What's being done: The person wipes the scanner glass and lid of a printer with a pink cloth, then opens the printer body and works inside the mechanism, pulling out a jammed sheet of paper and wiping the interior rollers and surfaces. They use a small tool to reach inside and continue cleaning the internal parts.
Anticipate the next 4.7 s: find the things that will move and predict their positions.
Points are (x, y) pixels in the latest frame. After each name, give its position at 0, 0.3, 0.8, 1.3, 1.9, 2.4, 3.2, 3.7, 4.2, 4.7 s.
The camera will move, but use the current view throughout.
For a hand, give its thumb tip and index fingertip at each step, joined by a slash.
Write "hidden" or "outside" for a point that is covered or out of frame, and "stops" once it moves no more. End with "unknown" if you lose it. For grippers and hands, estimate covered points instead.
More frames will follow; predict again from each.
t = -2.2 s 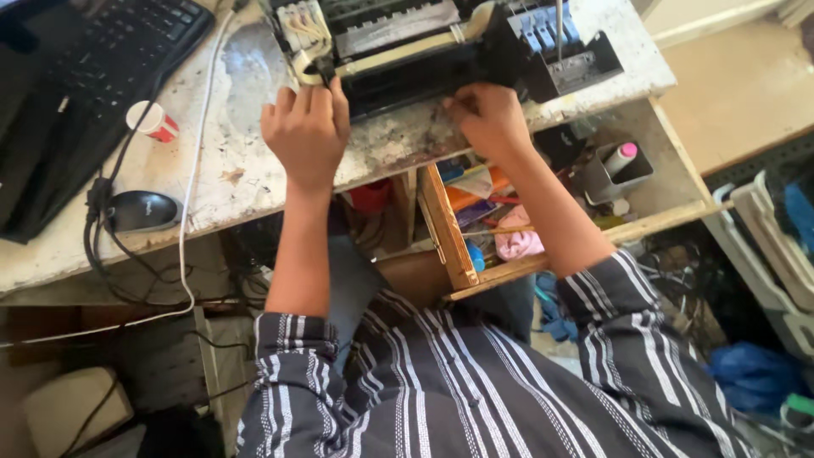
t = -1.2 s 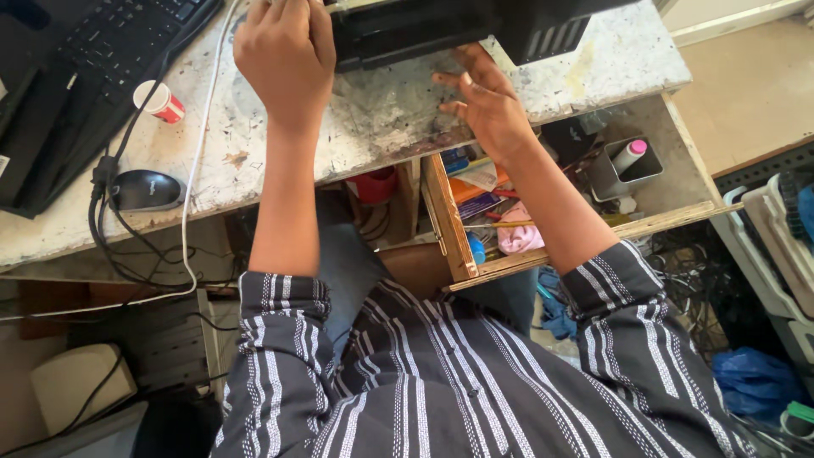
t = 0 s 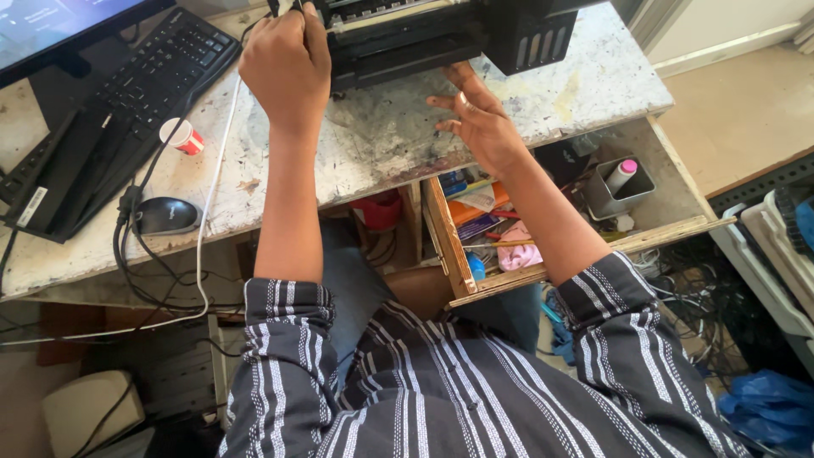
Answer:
black inkjet printer: (417, 15) (417, 11) (416, 47) (412, 55) stops
crumpled ink-stained paper sheet: (394, 51) (394, 51) (394, 51) (394, 51) (394, 51) (371, 63) stops
left hand: (309, 5)/(304, 46) (314, 18)/(307, 56) (335, 91)/(330, 115) (277, 69)/(274, 104) (270, 45)/(268, 64) (273, 46)/(270, 64) (275, 44)/(272, 62) stops
right hand: (458, 98)/(455, 59) (459, 100)/(455, 68) (464, 133)/(454, 131) (439, 126)/(437, 119) (404, 61)/(399, 56) (400, 59)/(398, 62) (393, 66)/(384, 53) (398, 67)/(385, 62) (402, 55)/(394, 53) (401, 60)/(394, 53)

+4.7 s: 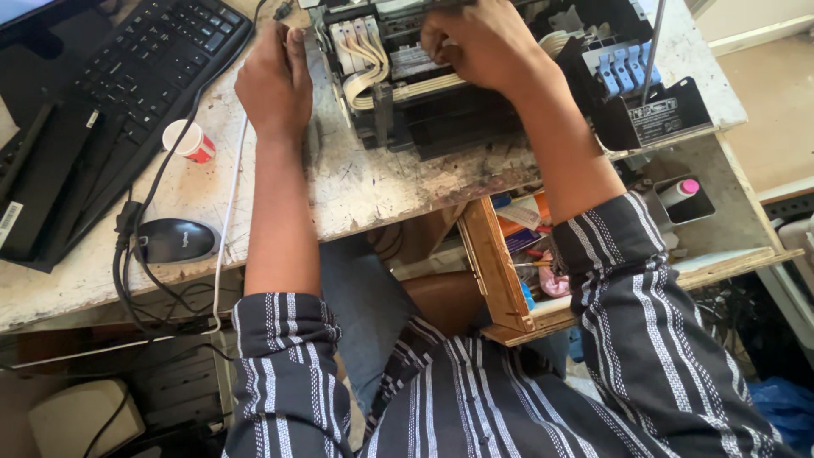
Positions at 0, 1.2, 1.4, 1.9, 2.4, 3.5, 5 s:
right hand: (443, 51)/(439, 45) (455, 61)/(452, 57) (448, 49)/(441, 46) (444, 56)/(441, 51) (446, 39)/(440, 38) (428, 40)/(422, 43) (434, 44)/(431, 39)

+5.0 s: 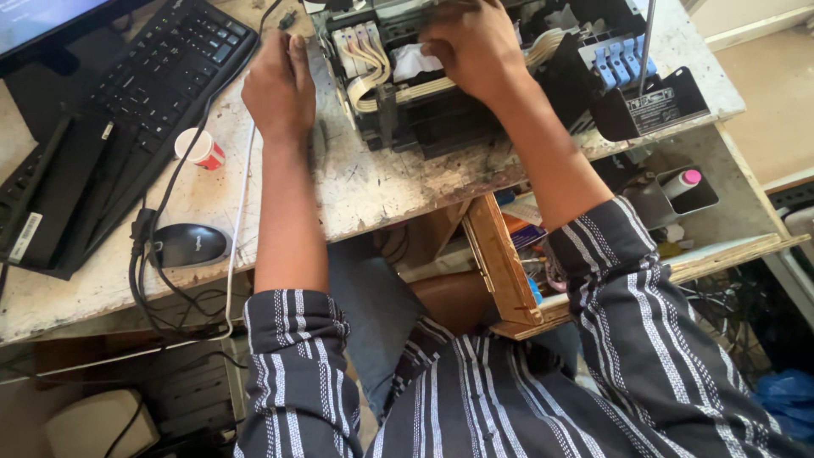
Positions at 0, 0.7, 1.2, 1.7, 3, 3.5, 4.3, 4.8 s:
crumpled ink-stained paper sheet: (422, 60) (428, 62) (444, 51) (429, 50) hidden (456, 67) (449, 65) (452, 61)
left hand: (297, 35)/(292, 49) (341, 70)/(298, 13) (351, 87)/(301, 8) (351, 87)/(302, 7) (354, 83)/(310, 20) (360, 93)/(328, 16) (425, 143)/(379, 61) (429, 127)/(417, 87)
right hand: (434, 48)/(431, 42) (454, 53)/(446, 48) (481, 38)/(473, 29) (438, 58)/(433, 30) unknown

